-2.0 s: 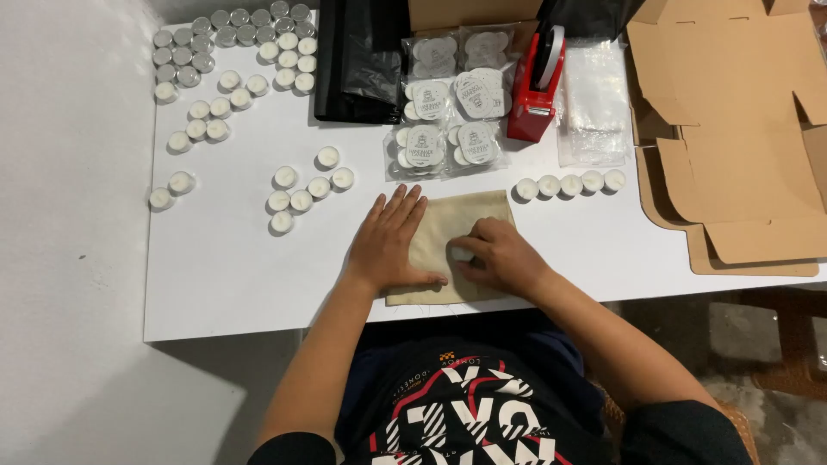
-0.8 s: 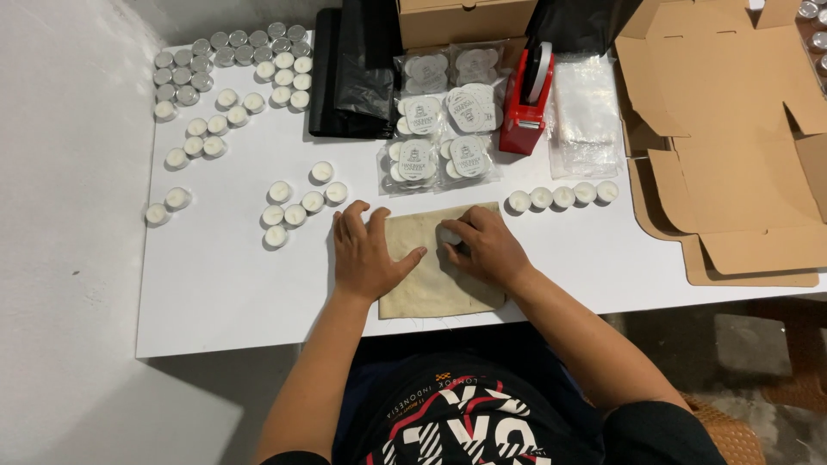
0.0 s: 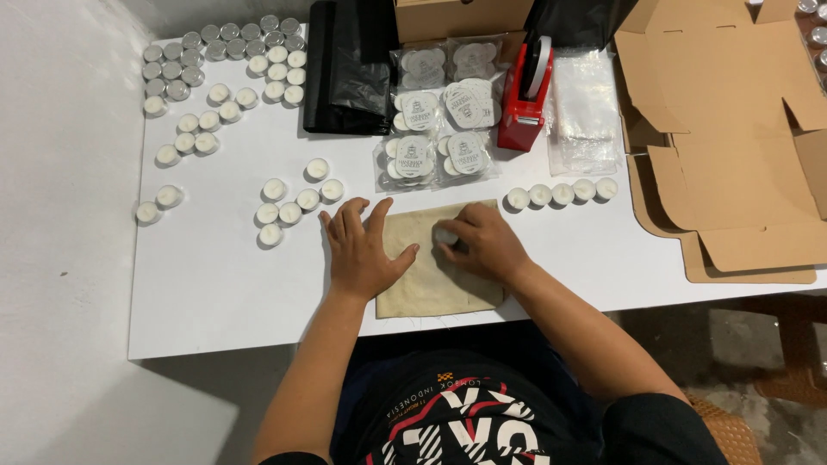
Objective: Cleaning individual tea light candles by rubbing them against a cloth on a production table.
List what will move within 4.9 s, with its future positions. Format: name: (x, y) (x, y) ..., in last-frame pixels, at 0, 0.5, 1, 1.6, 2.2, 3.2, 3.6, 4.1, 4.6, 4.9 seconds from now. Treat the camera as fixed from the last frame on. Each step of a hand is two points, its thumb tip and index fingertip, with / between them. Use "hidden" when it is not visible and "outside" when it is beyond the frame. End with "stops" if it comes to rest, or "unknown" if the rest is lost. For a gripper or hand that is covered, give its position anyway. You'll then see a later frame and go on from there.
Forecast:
white tea light candle: (445, 235) (438, 259) (447, 237) (434, 267) (450, 237) (436, 233) (444, 224) (435, 255) (440, 267) (446, 230)
left hand: (414, 247)/(388, 205) (431, 279)/(413, 223) (430, 285)/(414, 222) (431, 292)/(414, 221) stops
right hand: (441, 245)/(441, 225) (433, 269)/(431, 249) (443, 246)/(443, 227) (431, 279)/(426, 258) (448, 247)/(445, 228) (435, 244)/(432, 225) (441, 235)/(440, 215) (433, 266)/(427, 244) (438, 278)/(433, 259) (443, 241)/(439, 220)

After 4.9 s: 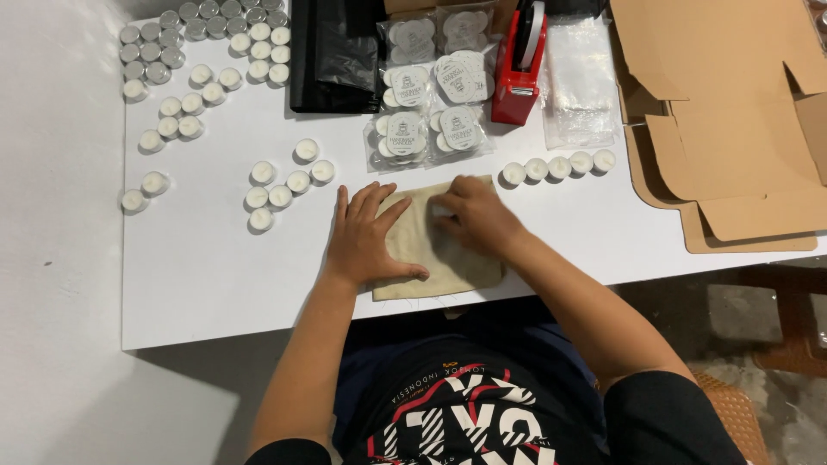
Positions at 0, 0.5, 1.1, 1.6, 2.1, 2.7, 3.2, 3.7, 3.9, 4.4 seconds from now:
white tea light candle: (442, 211) (433, 230) (452, 250) (453, 228) (458, 211) (432, 222) (428, 240) (431, 256) (461, 217) (456, 204)
right hand: (439, 222)/(435, 200) (431, 240)/(424, 221) (447, 260)/(444, 241) (450, 237)/(443, 219) (455, 221)/(450, 204) (430, 233)/(426, 214) (424, 248)/(420, 231) (430, 265)/(423, 249) (456, 233)/(453, 190) (450, 220)/(472, 190)

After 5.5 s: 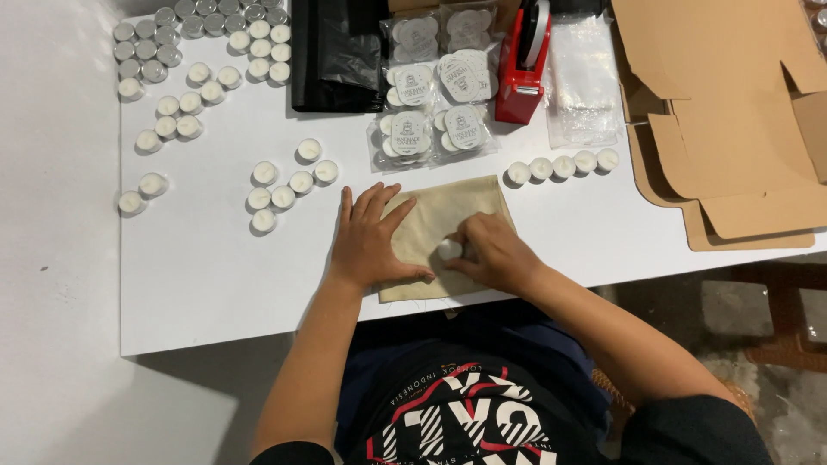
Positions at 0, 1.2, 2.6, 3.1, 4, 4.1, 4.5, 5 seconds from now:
white tea light candle: (450, 249) (457, 208) (443, 212) (443, 209) (444, 224) (444, 219) (441, 204) (445, 214)
right hand: (447, 266)/(461, 238) (453, 216)/(452, 197) (442, 213)/(437, 199) (441, 220)/(439, 196) (437, 236)/(438, 213) (438, 228)/(438, 207) (439, 216)/(437, 191) (444, 210)/(438, 200)

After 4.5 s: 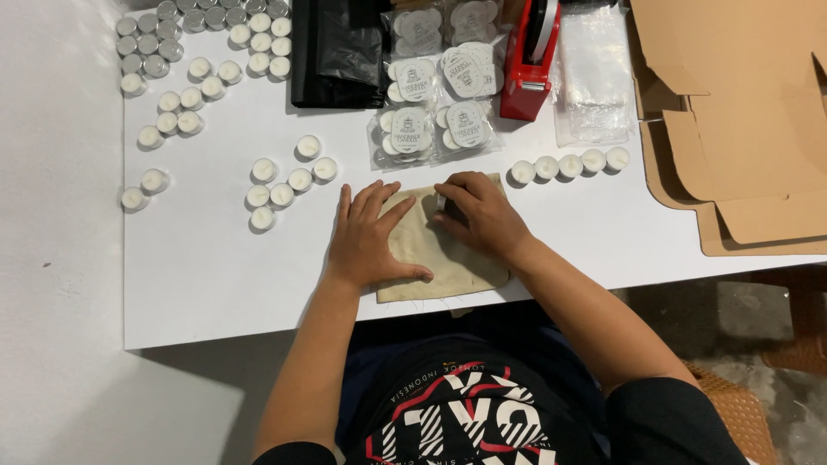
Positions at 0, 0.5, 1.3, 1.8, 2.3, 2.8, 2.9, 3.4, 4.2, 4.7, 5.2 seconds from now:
white tea light candle: (442, 203) (446, 214) (443, 207) (448, 220) (442, 221) (446, 247) (456, 244) (529, 202) stops
white tea light candle: (324, 169) (324, 169) (324, 169) (324, 169) (324, 169) (324, 169) (324, 169) (324, 169) (326, 170) (354, 190) (435, 236)
left hand: (436, 277)/(414, 200) (436, 275)/(414, 200) (436, 276)/(415, 201) (434, 276)/(414, 201) (434, 277)/(414, 202) (435, 278)/(414, 200) (434, 278)/(414, 201) (436, 278)/(414, 201) (332, 183)/(325, 164) (362, 199)/(361, 183) (443, 271)/(420, 211)
right hand: (440, 216)/(438, 190) (445, 209)/(439, 199) (438, 217)/(440, 196) (449, 209)/(445, 203) (439, 231)/(438, 208) (443, 257)/(438, 237) (454, 256)/(444, 234) (517, 211)/(546, 197) (456, 240)/(462, 224) (456, 238)/(460, 222) (448, 243)/(446, 219)

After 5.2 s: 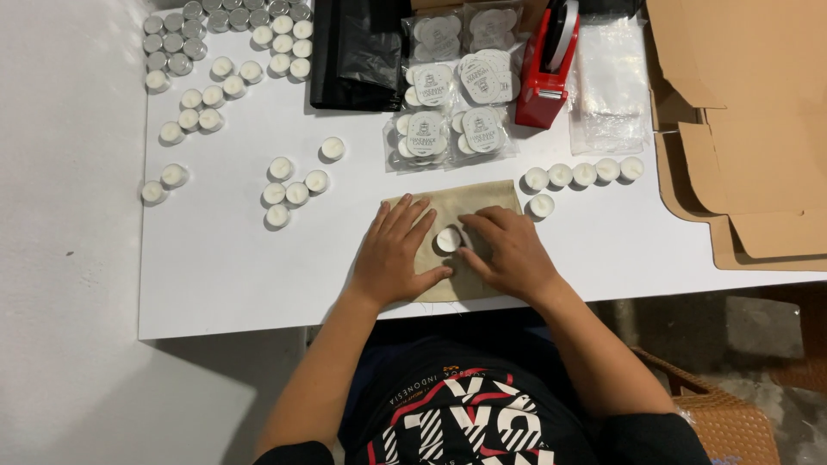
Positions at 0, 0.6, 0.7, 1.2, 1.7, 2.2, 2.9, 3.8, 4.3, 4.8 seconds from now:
white tea light candle: (448, 239) (463, 208) (450, 239) (440, 254) (459, 208) (434, 261) (437, 262) (458, 210) (443, 249) (450, 244)
left hand: (456, 274)/(434, 214) (459, 290)/(434, 212) (457, 288)/(434, 212) (442, 283)/(434, 212) (453, 286)/(436, 210) (439, 284)/(433, 211) (440, 284)/(433, 211) (454, 293)/(434, 211) (446, 292)/(435, 210) (453, 294)/(434, 210)
right hand: (461, 246)/(459, 222) (461, 218)/(462, 201) (449, 250)/(445, 230) (440, 267)/(436, 241) (456, 220)/(454, 197) (435, 274)/(428, 250) (436, 275)/(431, 253) (455, 222)/(457, 201) (440, 263)/(440, 240) (449, 256)/(445, 232)

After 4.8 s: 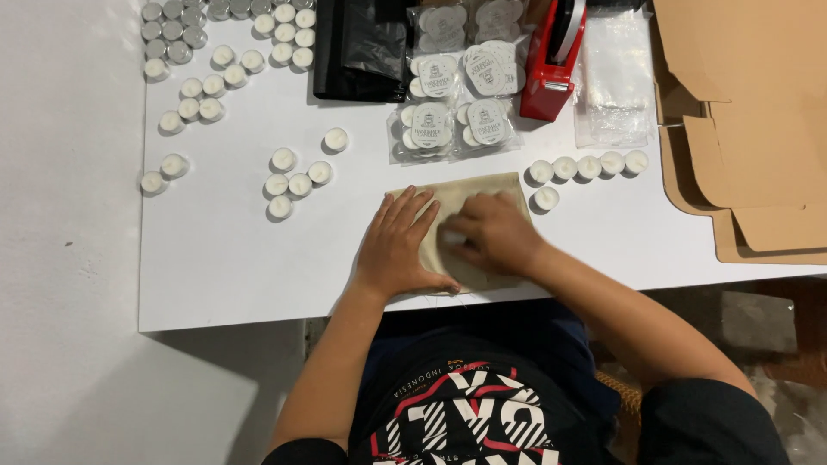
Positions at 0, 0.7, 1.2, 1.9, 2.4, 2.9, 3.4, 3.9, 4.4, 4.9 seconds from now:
white tea light candle: (455, 238) (442, 257) (468, 204) (459, 221) (468, 198) (441, 260) (465, 232) (479, 213) (449, 219) (450, 215)
right hand: (453, 250)/(449, 226) (438, 268)/(435, 246) (463, 217)/(467, 196) (456, 232)/(457, 212) (461, 209)/(465, 188) (438, 269)/(436, 249) (464, 244)/(463, 221) (477, 224)/(475, 203) (445, 232)/(446, 210) (449, 213)/(446, 206)

